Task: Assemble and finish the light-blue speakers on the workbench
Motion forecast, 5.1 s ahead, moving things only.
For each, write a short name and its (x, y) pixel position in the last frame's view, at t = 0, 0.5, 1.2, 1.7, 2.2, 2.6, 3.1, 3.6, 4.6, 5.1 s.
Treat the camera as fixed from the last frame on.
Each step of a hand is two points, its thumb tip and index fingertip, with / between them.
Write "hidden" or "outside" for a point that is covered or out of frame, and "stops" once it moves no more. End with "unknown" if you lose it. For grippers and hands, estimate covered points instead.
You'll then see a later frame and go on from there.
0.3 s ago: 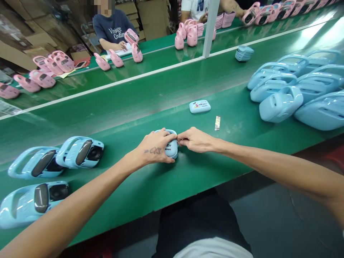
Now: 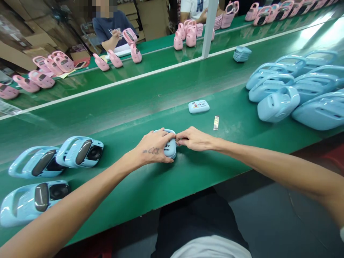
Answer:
light-blue speaker with handle: (169, 143) (160, 144) (150, 135) (151, 136) (149, 133) (146, 136) (129, 134) (82, 194) (82, 188) (82, 188)
light-blue speaker with handle: (80, 153) (80, 153) (80, 153) (80, 153) (80, 153) (80, 153) (80, 153) (80, 153) (48, 126) (129, 115)
light-blue Mickey front cover: (169, 148) (160, 147) (162, 137) (162, 137) (160, 135) (161, 137) (161, 131) (175, 122) (167, 125) (176, 111)
left hand: (171, 160)/(175, 142) (164, 163)/(158, 131) (157, 149)/(144, 121) (158, 152)/(153, 128) (159, 147)/(150, 128) (155, 150)/(150, 130) (140, 144)/(129, 129) (101, 201)/(85, 190) outside/(18, 123) (103, 114)/(122, 105)
right hand: (179, 142)/(178, 149) (190, 132)/(185, 127) (151, 153)/(154, 121) (156, 152)/(154, 122) (156, 150)/(155, 121) (159, 152)/(154, 124) (164, 137)/(155, 120) (180, 121)/(168, 111) (174, 111)/(160, 116) (184, 99)/(171, 105)

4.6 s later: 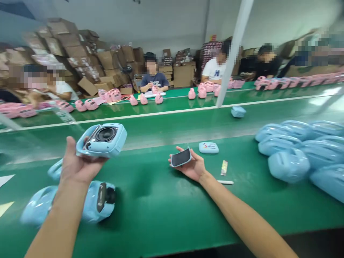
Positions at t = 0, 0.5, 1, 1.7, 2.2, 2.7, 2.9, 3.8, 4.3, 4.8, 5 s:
light-blue speaker with handle: (102, 140) (153, 142) (168, 157) (170, 160) (163, 156) (168, 156) (171, 159) (171, 166) stops
light-blue Mickey front cover: (181, 158) (190, 147) (181, 157) (179, 161) (165, 152) (164, 156) (170, 160) (176, 168) stops
thin white-handled pry tool: (224, 182) (224, 182) (224, 182) (224, 182) (224, 182) (233, 170) (234, 170) (236, 173) stops
left hand: (73, 132)/(91, 137) (138, 140)/(150, 134) (174, 169)/(163, 148) (179, 176)/(167, 147) (160, 156)/(161, 150) (158, 156)/(162, 149) (161, 157)/(167, 153) (170, 165)/(171, 154) (173, 167)/(169, 153) (174, 165)/(168, 153) (173, 164)/(168, 153)
right hand: (189, 148)/(177, 148) (199, 139)/(188, 141) (181, 155)/(181, 146) (175, 163)/(176, 151) (189, 173)/(188, 163) (229, 171)/(228, 171) (209, 161)/(210, 151) (171, 187)/(170, 155) (173, 183)/(169, 156) (171, 185)/(169, 156) (170, 185)/(169, 156)

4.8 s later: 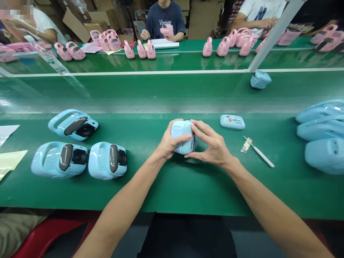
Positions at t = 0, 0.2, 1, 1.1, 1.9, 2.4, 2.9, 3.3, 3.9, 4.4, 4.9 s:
light-blue speaker with handle: (183, 137) (182, 137) (183, 130) (185, 129) (186, 132) (187, 134) (185, 135) (184, 135) (187, 133) (189, 137) (186, 132)
light-blue Mickey front cover: (192, 142) (192, 142) (178, 129) (179, 130) (181, 141) (181, 145) (183, 146) (183, 146) (187, 144) (190, 148) (186, 143)
left hand: (191, 136)/(183, 121) (191, 135)/(182, 121) (173, 122)/(180, 120) (175, 125)/(179, 119) (187, 136)/(177, 120) (167, 118)/(182, 125) (166, 119)/(178, 130) (168, 118)/(181, 127) (185, 135)/(184, 124) (191, 151)/(184, 130) (190, 144)/(179, 124)
right hand: (185, 157)/(186, 125) (183, 157)/(185, 124) (195, 134)/(192, 117) (194, 134)/(194, 115) (188, 147)/(199, 116) (183, 147)/(191, 124) (186, 141)/(188, 125) (201, 125)/(189, 131) (205, 117)/(194, 128) (205, 124)/(190, 128) (209, 117)/(194, 121)

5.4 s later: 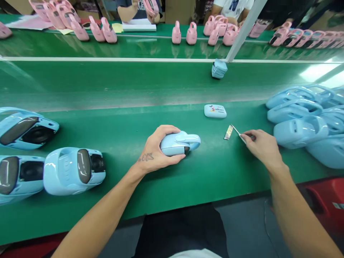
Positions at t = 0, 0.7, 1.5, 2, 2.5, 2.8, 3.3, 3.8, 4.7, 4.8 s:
thin white-handled pry tool: (245, 138) (202, 152) (197, 151) (193, 148) stops
left hand: (184, 155)/(181, 134) (192, 157)/(186, 136) (192, 156)/(187, 137) (193, 152)/(185, 135) stops
right hand: (241, 136)/(241, 138) (207, 152)/(201, 157) (209, 156)/(205, 159) (205, 152)/(203, 155) (199, 150)/(207, 153) (200, 151)/(207, 154) (204, 151)/(207, 155) (201, 151)/(205, 155) unknown

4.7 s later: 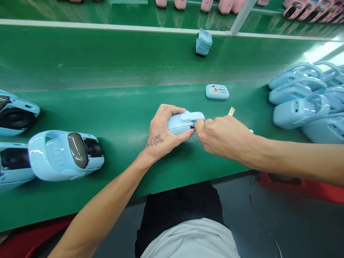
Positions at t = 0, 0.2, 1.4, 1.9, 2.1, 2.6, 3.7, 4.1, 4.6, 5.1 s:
light-blue speaker with handle: (185, 123) (182, 124) (167, 116) (167, 115) (167, 116) (166, 114) (183, 118) stops
light-blue Mickey front cover: (180, 130) (177, 132) (164, 128) (163, 127) (165, 128) (163, 126) (172, 126) stops
thin white-handled pry tool: (195, 128) (195, 128) (257, 137) (257, 137) (257, 137) (246, 138) (246, 106) stops
left hand: (193, 131)/(185, 114) (193, 132)/(184, 114) (139, 93)/(161, 107) (138, 93)/(163, 108) (137, 93)/(163, 107) (136, 93)/(159, 98) (193, 134)/(176, 108) (194, 133)/(177, 109) (195, 133)/(177, 109) (194, 136)/(177, 107)

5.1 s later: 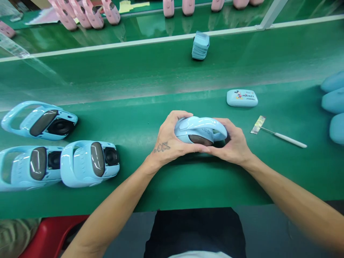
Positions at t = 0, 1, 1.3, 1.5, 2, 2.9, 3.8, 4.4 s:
light-blue speaker with handle: (200, 131) (194, 133) (194, 121) (194, 131) (200, 137) (195, 134) stops
light-blue Mickey front cover: (183, 138) (175, 136) (190, 133) (187, 143) (197, 149) hidden (199, 147) (199, 147)
thin white-handled pry tool: (284, 138) (276, 132) (295, 125) stops
small yellowish blade strip: (258, 125) (258, 125) (255, 121) (254, 119) (251, 113) (214, 120) (222, 120) (222, 120)
stack of light-blue covers: (200, 46) (200, 46) (200, 46) (200, 46) (200, 46) (183, 41) (289, 75) (313, 71)
left hand: (211, 153)/(192, 118) (182, 131)/(188, 113) (199, 135)/(182, 107) (192, 146)/(186, 117) (202, 153)/(195, 127) (193, 45)/(172, 27) (258, 104)/(273, 62) (320, 26)/outside
right hand: (198, 150)/(205, 123) (273, 132)/(263, 131) (261, 117)/(260, 118) (247, 123)/(251, 120) (245, 119)/(245, 122) (220, 124)/(210, 119) (278, 80)/(256, 81) (332, 63)/(296, 64)

